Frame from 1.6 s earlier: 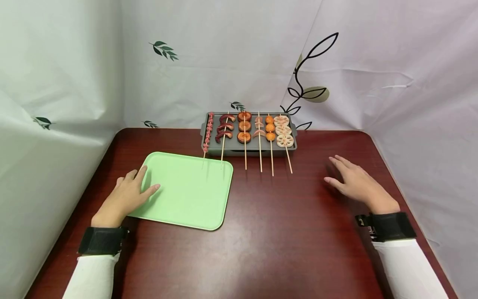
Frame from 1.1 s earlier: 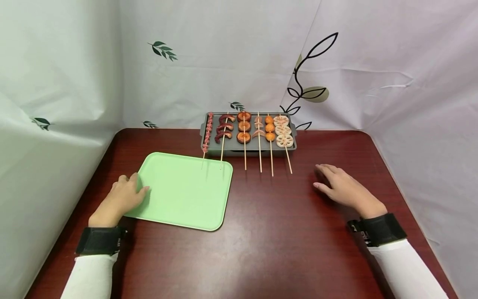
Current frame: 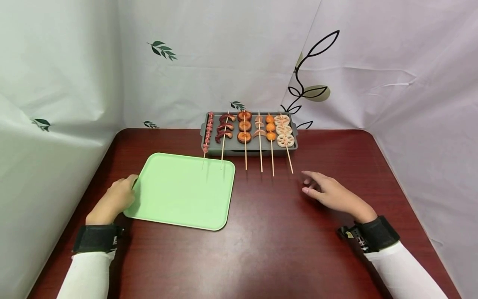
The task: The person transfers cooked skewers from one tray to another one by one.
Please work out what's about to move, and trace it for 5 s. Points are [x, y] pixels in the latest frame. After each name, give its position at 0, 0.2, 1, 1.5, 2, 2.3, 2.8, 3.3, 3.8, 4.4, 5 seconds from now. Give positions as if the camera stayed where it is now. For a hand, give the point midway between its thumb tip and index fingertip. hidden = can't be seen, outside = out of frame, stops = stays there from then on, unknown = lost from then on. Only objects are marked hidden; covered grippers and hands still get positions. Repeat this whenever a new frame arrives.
light green tray: [183, 190] [185, 191] [199, 192] [207, 192] [213, 192] [217, 193] [227, 193] [234, 193] [240, 193] [246, 193] [247, 193]
left hand: [132, 184] [134, 186] [149, 188] [157, 189] [164, 189] [169, 189] [179, 193] [185, 196] [192, 196] [198, 195] [198, 196]
right hand: [306, 182] [303, 183] [292, 185] [281, 190] [274, 192] [274, 194] [278, 194] [285, 194] [292, 194] [297, 194] [296, 193]

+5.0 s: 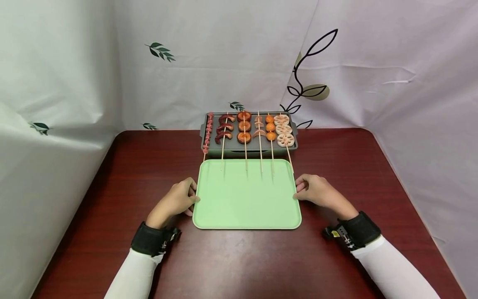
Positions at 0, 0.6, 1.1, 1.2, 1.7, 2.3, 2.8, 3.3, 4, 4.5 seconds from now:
lotus root slice skewer: [285, 140] [285, 140] [285, 140] [285, 140] [285, 141] [287, 142] [289, 150] [291, 158] [298, 175] [296, 183]
right hand: [297, 192] [295, 167] [292, 160] [291, 159] [291, 160] [292, 164] [295, 175] [297, 187] [301, 207] [302, 217]

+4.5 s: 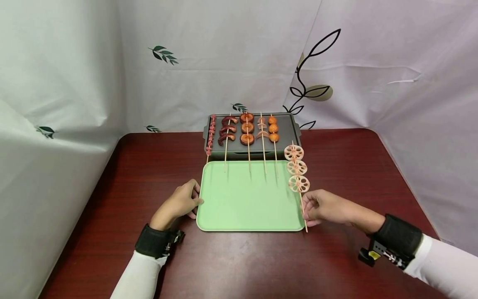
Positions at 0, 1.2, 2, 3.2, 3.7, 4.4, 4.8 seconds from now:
lotus root slice skewer: [300, 184] [293, 198] [290, 200] [286, 199] stops
right hand: [307, 219] [301, 227] [299, 227] [295, 170] [287, 160] [279, 161] [276, 162]

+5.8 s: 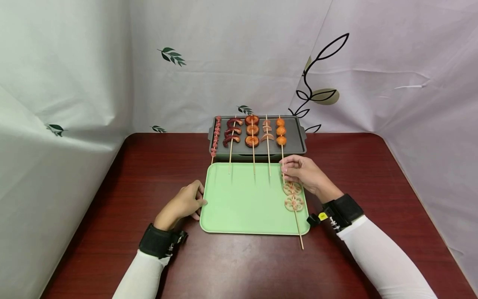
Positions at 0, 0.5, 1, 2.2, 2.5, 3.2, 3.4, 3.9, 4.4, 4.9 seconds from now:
orange meatball skewer: [282, 141] [285, 144] [282, 156] [284, 180] [283, 184] [280, 192] stops
right hand: [284, 167] [286, 174] [284, 190] [289, 216] [290, 223] [286, 229] [285, 229] [284, 229] [286, 230] [286, 211]

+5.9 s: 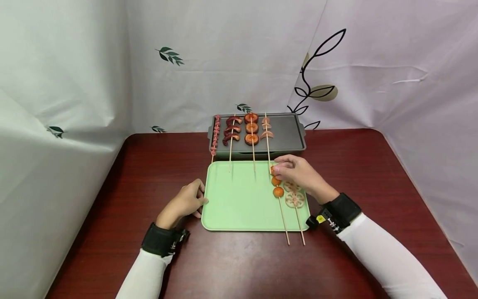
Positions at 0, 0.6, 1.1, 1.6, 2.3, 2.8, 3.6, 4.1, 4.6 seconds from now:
shrimp skewer: [267, 135] [268, 134] [266, 133] [265, 137] [271, 153] [271, 165] [268, 184] [266, 187] [265, 190]
right hand: [277, 166] [269, 161] [269, 163] [269, 170] [274, 192] [275, 208] [276, 229] [272, 227] [272, 226]

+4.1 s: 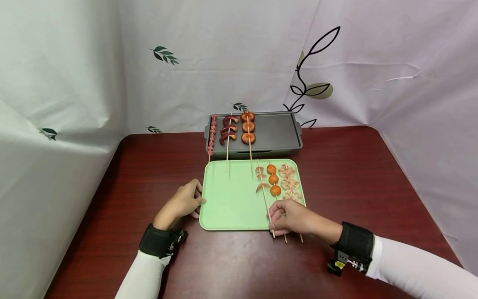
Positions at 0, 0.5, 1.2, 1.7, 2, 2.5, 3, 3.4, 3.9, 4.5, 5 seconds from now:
right hand: [270, 226] [270, 224] [272, 224] [272, 223] [272, 223] [276, 208] [284, 192] [289, 189] [305, 184] [304, 194] [304, 188]

